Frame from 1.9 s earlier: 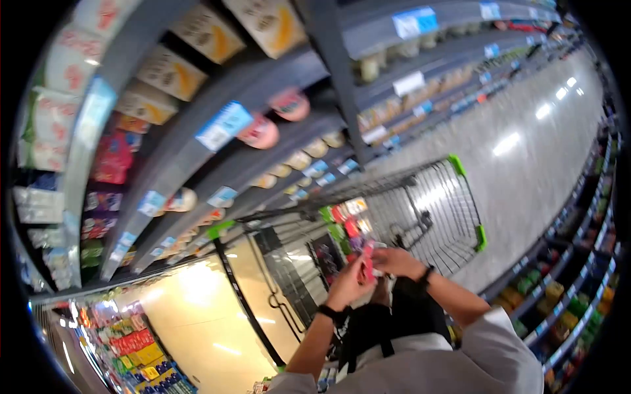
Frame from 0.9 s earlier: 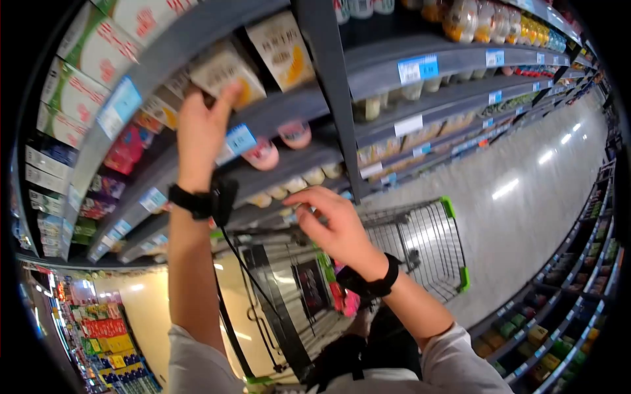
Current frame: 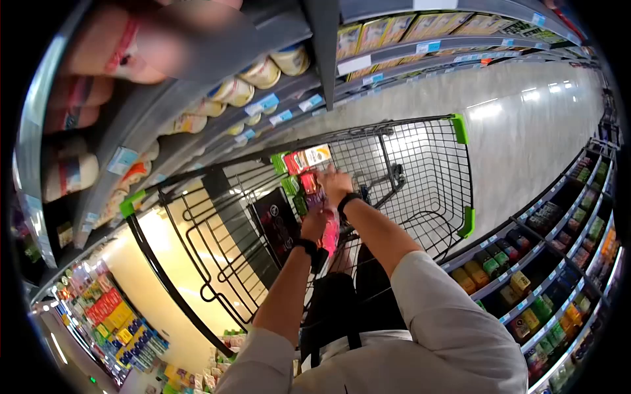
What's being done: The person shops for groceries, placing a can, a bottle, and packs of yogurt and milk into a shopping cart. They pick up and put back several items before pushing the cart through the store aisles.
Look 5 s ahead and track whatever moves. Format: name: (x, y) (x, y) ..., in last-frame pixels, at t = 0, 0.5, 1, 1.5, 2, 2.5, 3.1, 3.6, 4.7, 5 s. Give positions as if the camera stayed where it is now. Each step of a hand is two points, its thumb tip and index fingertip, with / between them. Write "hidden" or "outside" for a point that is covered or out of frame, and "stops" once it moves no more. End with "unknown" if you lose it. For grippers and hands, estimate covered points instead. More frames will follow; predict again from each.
white and yellow oat milk carton: (323, 179) (289, 235) hidden hidden hidden hidden hidden hidden hidden hidden
white and yellow oat milk carton: (317, 155) (317, 155) (315, 156) (313, 157) (311, 158) (322, 164) (166, 301) hidden hidden hidden
left hand: (325, 209)/(322, 202) (284, 241)/(265, 219) unknown
right hand: (326, 180)/(321, 170) (267, 256)/(302, 228) unknown

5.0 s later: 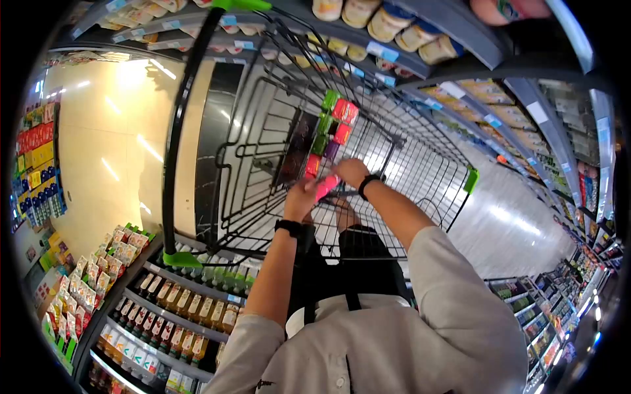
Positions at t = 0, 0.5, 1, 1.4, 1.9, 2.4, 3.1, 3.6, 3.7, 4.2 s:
black wire shopping cart with green corners: (320, 158) (320, 158) (320, 158) (320, 158) (320, 158) (320, 158) (343, 172) (335, 165) (326, 165) (277, 193)
pink multipack of yogurt bottles: (326, 185) (372, 240) hidden hidden hidden hidden hidden hidden hidden hidden
left hand: (312, 182)/(311, 179) (309, 257)/(297, 197) unknown
right hand: (339, 171)/(337, 171) (394, 267)/(413, 249) unknown

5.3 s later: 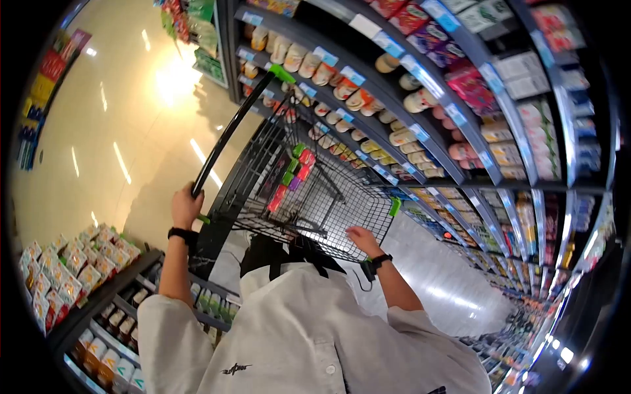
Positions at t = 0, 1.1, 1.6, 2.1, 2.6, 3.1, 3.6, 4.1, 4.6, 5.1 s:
black wire shopping cart with green corners: (296, 192) (292, 153) stops
purple drink carton: (295, 183) (294, 161) (376, 150) (454, 72) (448, 65) stops
red drink carton: (303, 172) (303, 172) (303, 172) (303, 172) (303, 172) (303, 172) (297, 137) (319, 151) (394, 38) (410, 30)
left hand: (201, 188)/(195, 183) (288, 167)/(285, 158) (356, 158)/(362, 136) (446, 67)/(453, 56) (430, 70)/(435, 65) (285, 147)/(289, 148) (278, 136)/(283, 139) (307, 158)/(306, 140) (371, 43)/(385, 22) (407, 24)/(395, 17)
right hand: (347, 231)/(345, 229) (290, 164)/(298, 154) (370, 149)/(389, 139) (447, 87)/(468, 79) (429, 115)/(432, 106) (307, 151)/(309, 143) (294, 145)/(302, 132) (311, 151)/(328, 140) (392, 60)/(408, 45) (408, 59)/(413, 49)

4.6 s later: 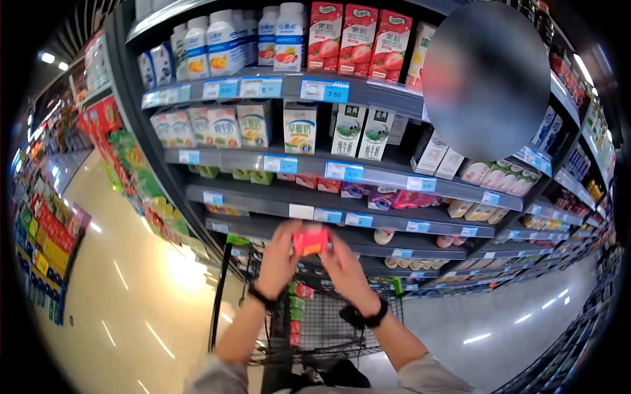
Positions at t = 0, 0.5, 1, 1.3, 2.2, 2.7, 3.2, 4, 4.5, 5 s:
red drink carton: (311, 241) (331, 192) stops
red drink carton: (295, 339) (295, 339) (295, 339) (295, 339) (295, 337) (329, 297) (299, 191) (302, 183) (303, 188) hidden
left hand: (301, 247)/(299, 225) (328, 186)/(317, 184) (314, 294)/(316, 291) (302, 334)/(300, 332) (285, 328)/(285, 328) (318, 303)/(313, 286) (292, 197)/(281, 184) (304, 195)/(286, 183) (294, 195)/(292, 194) (273, 288)/(275, 288)
right hand: (321, 256)/(328, 230) (341, 227)/(344, 207) (333, 328)/(332, 322) (320, 340)/(319, 339) (297, 335)/(296, 333) (330, 301)/(326, 286) (330, 239)/(324, 224) (312, 227)/(306, 210) (296, 232)/(295, 215) (289, 301)/(290, 290)

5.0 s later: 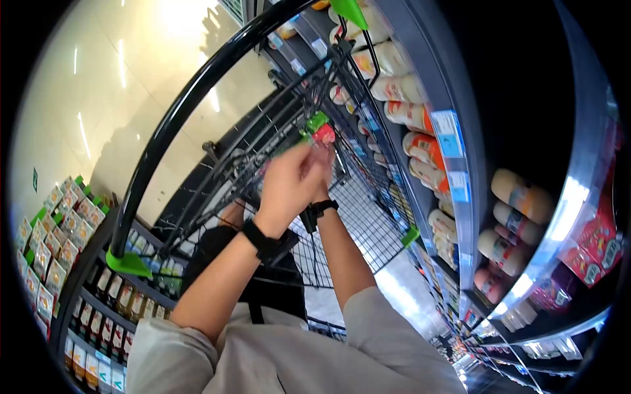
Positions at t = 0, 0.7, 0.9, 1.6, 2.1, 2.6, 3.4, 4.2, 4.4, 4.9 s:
red drink carton: (324, 135) (320, 154) (314, 180) hidden hidden hidden hidden hidden hidden hidden
red drink carton: (274, 174) (274, 174) (274, 174) (274, 174) (274, 174) (275, 177) (278, 181) (412, 319) (417, 350) hidden
left hand: (319, 160)/(320, 159) (299, 178)/(297, 177) (305, 198)/(304, 169) unknown
right hand: (303, 155)/(317, 136) (313, 159)/(330, 140) (308, 186)/(325, 166) (503, 331)/(537, 317) (540, 300)/(550, 300) (298, 190)/(296, 182) (279, 177)/(281, 178) (440, 312)/(401, 323) (438, 347)/(418, 334) (448, 369)/(460, 355)

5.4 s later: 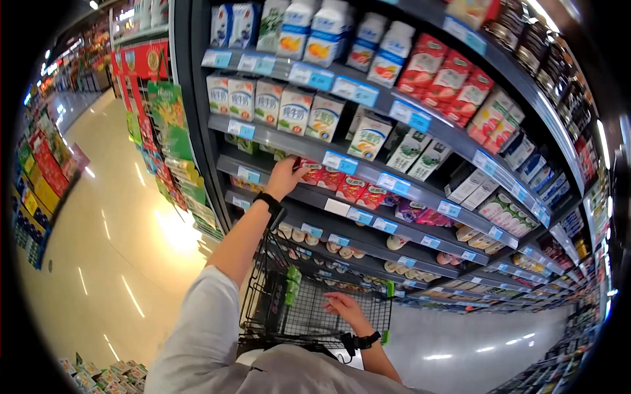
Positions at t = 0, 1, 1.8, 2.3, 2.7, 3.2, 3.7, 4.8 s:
green drink carton: (290, 298) (290, 298) (291, 297) (301, 303) (293, 287) (254, 164) (266, 154) (273, 149)
green drink carton: (293, 287) (293, 287) (295, 290) (316, 306) (335, 293) (293, 174) (289, 168) (296, 158)
left hand: (306, 166)/(300, 158) (287, 299)/(291, 300) (296, 304)/(284, 297) (301, 307)/(293, 303) (285, 293)/(282, 279) (238, 172)/(238, 153) (251, 156)/(251, 141) (215, 270)/(210, 265)
right hand: (331, 297)/(326, 293) (293, 301)/(293, 295) (300, 292)/(296, 284) (314, 307)/(316, 301) (332, 296)/(334, 283) (285, 182)/(296, 165) (280, 173)/(288, 155) (295, 291)/(296, 282)

